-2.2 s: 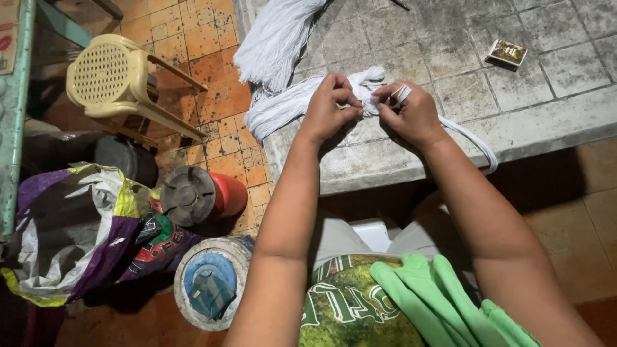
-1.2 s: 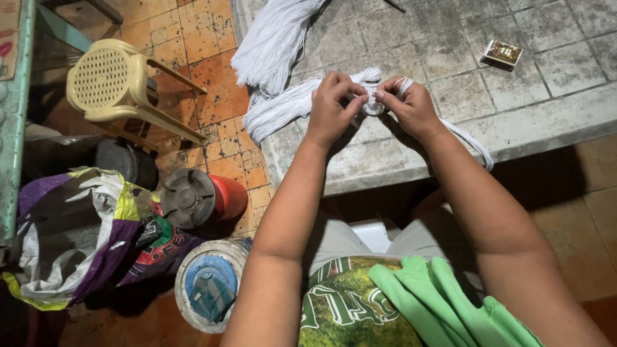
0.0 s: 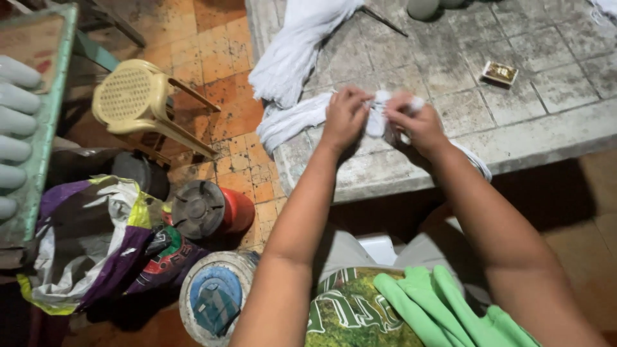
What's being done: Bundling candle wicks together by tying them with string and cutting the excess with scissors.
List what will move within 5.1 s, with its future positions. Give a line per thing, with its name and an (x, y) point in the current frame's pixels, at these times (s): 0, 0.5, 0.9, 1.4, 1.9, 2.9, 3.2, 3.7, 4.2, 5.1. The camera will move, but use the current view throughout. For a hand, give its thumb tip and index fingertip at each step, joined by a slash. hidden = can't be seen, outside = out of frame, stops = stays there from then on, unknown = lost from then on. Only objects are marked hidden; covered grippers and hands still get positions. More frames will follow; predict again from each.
looped bunch of white wick strings: (467, 152) (551, 183) (446, 177) (490, 170) (481, 179) (508, 147) (410, 165) (381, 195) (418, 165) (394, 183)
left hand: (368, 107)/(374, 97) (368, 102)/(372, 92) (393, 149)/(396, 149) (288, 156)/(289, 154) (308, 161)/(301, 164) (326, 157)/(330, 146) (388, 160)/(392, 143) (390, 177)/(390, 169) (377, 164)/(377, 159) (387, 157)/(389, 150)
right hand: (385, 115)/(390, 116) (591, 98)/(590, 150) (451, 130)/(451, 132) (484, 121)/(493, 122) (480, 123)/(488, 123) (473, 146)/(475, 146) (383, 161)/(383, 160) (374, 164)/(364, 161) (389, 159)/(391, 158) (400, 183)/(391, 135)

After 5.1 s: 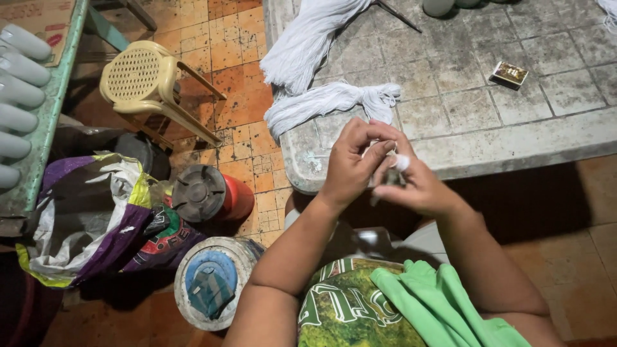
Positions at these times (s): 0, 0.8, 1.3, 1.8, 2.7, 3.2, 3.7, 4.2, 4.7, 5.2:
looped bunch of white wick strings: (397, 164) (414, 137) (419, 128) (436, 142) (464, 166) (462, 166) (466, 166) (489, 164) (442, 140) (465, 165)
left hand: (392, 141)/(394, 134) (370, 92)/(371, 88) (367, 98)/(369, 89) (369, 95)/(372, 85) (297, 142)/(292, 151) (301, 151)/(299, 150) (313, 136)/(309, 138) (313, 135)/(307, 132) (403, 143)/(403, 132) (403, 158)/(404, 149)
right hand: (403, 163)/(397, 118) (406, 94)/(406, 91) (411, 85)/(413, 80) unknown

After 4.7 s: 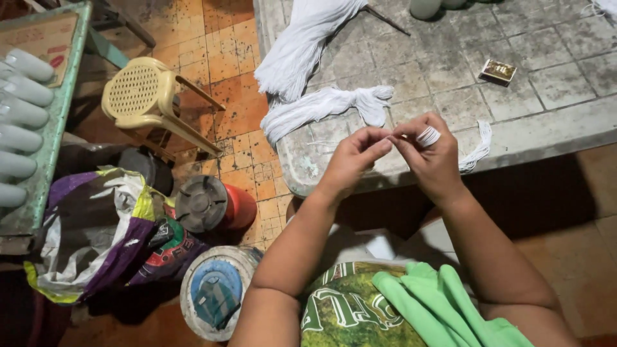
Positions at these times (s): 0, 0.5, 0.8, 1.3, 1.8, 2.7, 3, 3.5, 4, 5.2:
looped bunch of white wick strings: (430, 137) (455, 161) (423, 138) (431, 136) (422, 138) (533, 99) (478, 108) (486, 111) hidden (464, 162)
left hand: (393, 142)/(393, 132) (393, 157)/(393, 148) (381, 135)/(378, 131) (386, 137)/(383, 134) (388, 137)/(385, 130) (370, 114)/(372, 111) (354, 102)/(353, 98) (353, 105)/(352, 101) (348, 101)/(348, 97) (311, 141)/(308, 139)
right hand: (391, 137)/(392, 133) (380, 145)/(372, 149) (388, 139)/(391, 137) (393, 134)/(396, 131) (425, 118)/(419, 130) (554, 76)/(564, 63) (393, 74)/(393, 69) (383, 79)/(385, 76) unknown

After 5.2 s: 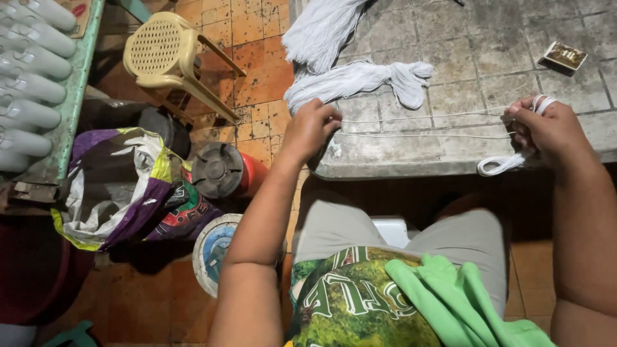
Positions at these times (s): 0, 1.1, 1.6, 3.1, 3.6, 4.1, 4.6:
looped bunch of white wick strings: (507, 163) (508, 164) (538, 167) (463, 122) (470, 118) (448, 134) (512, 95)
left hand: (339, 123)/(336, 120) (318, 128)/(312, 135) (320, 131)/(309, 126) (422, 122)/(420, 117) (422, 118)/(418, 112) (429, 113)/(430, 107) (445, 133)/(459, 138)
right hand: (509, 108)/(516, 113) (513, 109)/(524, 117) (572, 91)/(577, 93) (430, 114)/(431, 115) (426, 114)/(431, 112) (460, 110)/(452, 120) (598, 31)/outside

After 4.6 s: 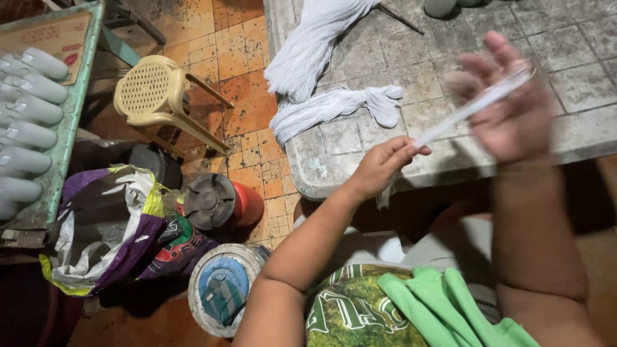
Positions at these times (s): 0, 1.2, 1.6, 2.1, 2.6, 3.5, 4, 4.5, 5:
looped bunch of white wick strings: (468, 110) (477, 105) (533, 105) (467, 160) (471, 157) (471, 156) (492, 143) (444, 154) (465, 158)
left hand: (415, 147)/(429, 151) (357, 106)/(365, 90) (380, 112)/(382, 93) (345, 139)/(348, 146) (298, 141)/(296, 142) (304, 151)/(297, 157) (305, 152)/(295, 145) (398, 145)/(398, 129) (409, 159)/(409, 149)
right hand: (526, 54)/(505, 26) (497, 66)/(497, 71) (548, 84)/(543, 100) (468, 123)/(470, 130) (485, 121)/(490, 127) (495, 122)/(495, 115) (523, 100)/(532, 86) (400, 141)/(416, 111) (393, 156)/(380, 140)

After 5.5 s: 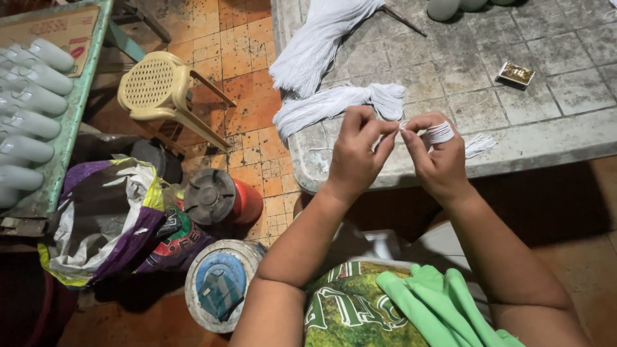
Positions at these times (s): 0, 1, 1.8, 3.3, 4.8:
looped bunch of white wick strings: (443, 135) (429, 137) hidden hidden (498, 179)
left hand: (395, 129)/(395, 122) (400, 129)/(398, 122) (362, 105)/(370, 99) (373, 107)/(374, 96) (325, 135)/(322, 140)
right hand: (403, 129)/(406, 128) (428, 121)/(412, 119) (525, 92)/(515, 92) unknown

